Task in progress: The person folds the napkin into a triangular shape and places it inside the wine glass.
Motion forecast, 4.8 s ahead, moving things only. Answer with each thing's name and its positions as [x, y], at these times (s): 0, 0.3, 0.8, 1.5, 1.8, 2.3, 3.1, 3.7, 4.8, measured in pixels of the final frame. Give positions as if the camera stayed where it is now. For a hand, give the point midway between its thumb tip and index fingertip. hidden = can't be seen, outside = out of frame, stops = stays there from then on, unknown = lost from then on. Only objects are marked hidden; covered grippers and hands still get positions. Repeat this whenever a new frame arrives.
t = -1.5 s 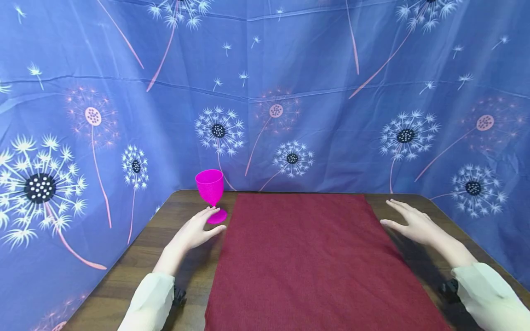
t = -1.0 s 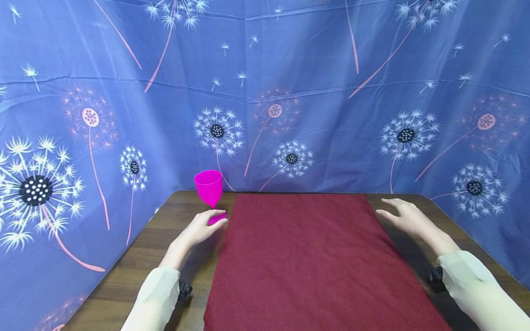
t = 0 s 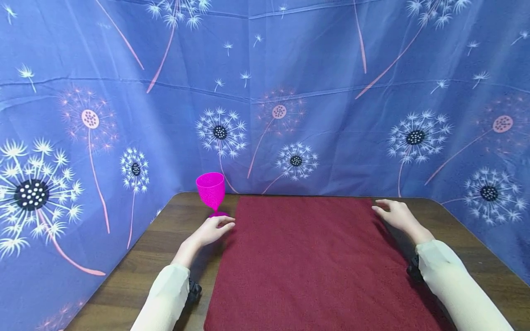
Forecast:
left hand: [238, 224] [238, 229] [239, 231] [238, 232] [238, 232] [238, 232] [238, 233] [238, 233] [238, 246]
right hand: [382, 205] [382, 206] [379, 204] [377, 207] [380, 207] [380, 201] [379, 200] [377, 200] [367, 200]

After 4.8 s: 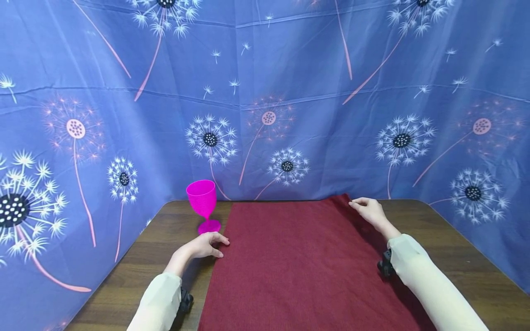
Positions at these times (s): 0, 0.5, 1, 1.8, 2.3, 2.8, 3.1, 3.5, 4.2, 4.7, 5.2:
dark red cloth napkin: [301, 263] [301, 264] [300, 266] [299, 269] [299, 270] [298, 270] [297, 271] stops
right hand: [358, 203] [352, 204] [347, 207] [344, 211] [335, 215] [327, 222] [323, 226] [321, 231] [316, 240] [310, 249] [306, 256]

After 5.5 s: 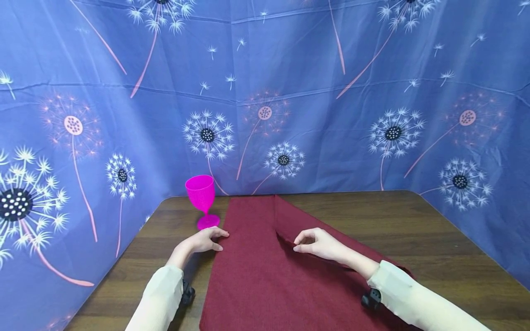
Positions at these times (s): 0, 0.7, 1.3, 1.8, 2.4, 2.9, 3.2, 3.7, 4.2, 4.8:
dark red cloth napkin: [293, 264] [293, 266] [294, 267] [294, 267] [297, 266] [303, 263] [307, 261] [312, 260] stops
right hand: [300, 251] [294, 258] [288, 271] [287, 275] [292, 274] [301, 269] [305, 267] [310, 262] [315, 258] [318, 253]

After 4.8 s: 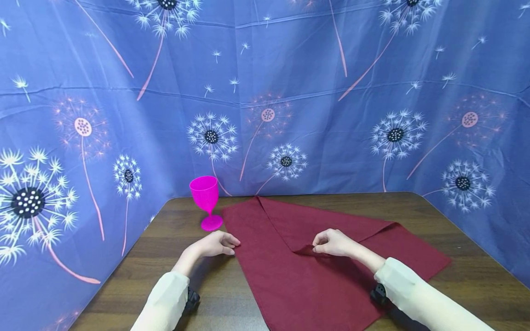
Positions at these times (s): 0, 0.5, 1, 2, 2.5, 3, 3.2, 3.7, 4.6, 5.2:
right hand: [320, 253] [321, 254] [317, 255] [313, 259] [313, 268] [312, 277] [311, 280] [309, 289] [306, 304] [312, 296]

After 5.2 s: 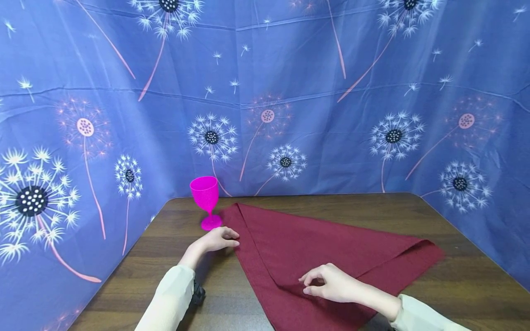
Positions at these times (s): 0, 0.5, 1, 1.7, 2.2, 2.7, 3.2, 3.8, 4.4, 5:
dark red cloth napkin: [316, 259] [312, 255] [308, 251] [302, 246] stops
left hand: [242, 243] [242, 244] [239, 244] [231, 242] [228, 240] [228, 238] [233, 241] stops
right hand: [311, 295] [317, 281] [317, 275] [308, 267] [302, 265] [300, 264] [304, 267] [309, 271] [306, 272] [307, 282]

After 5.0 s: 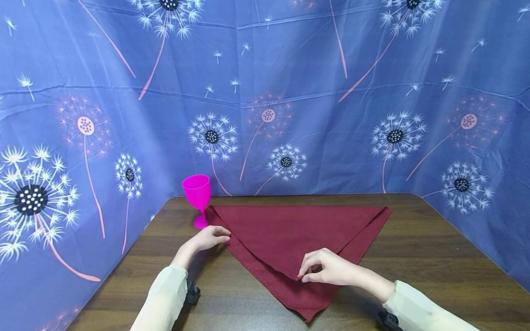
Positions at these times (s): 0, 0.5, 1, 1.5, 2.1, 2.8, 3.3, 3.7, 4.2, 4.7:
dark red cloth napkin: [299, 246] [299, 248] [300, 248] [300, 248] [300, 250] [300, 251] [300, 251] [301, 252] [309, 253] [311, 254]
left hand: [233, 239] [233, 238] [233, 236] [233, 236] [233, 237] [234, 238] [234, 240] [234, 240] [242, 245] [244, 248]
right hand: [306, 283] [310, 293] [314, 302] [316, 310] [316, 316] [316, 319] [317, 324] [317, 324] [333, 322] [339, 322]

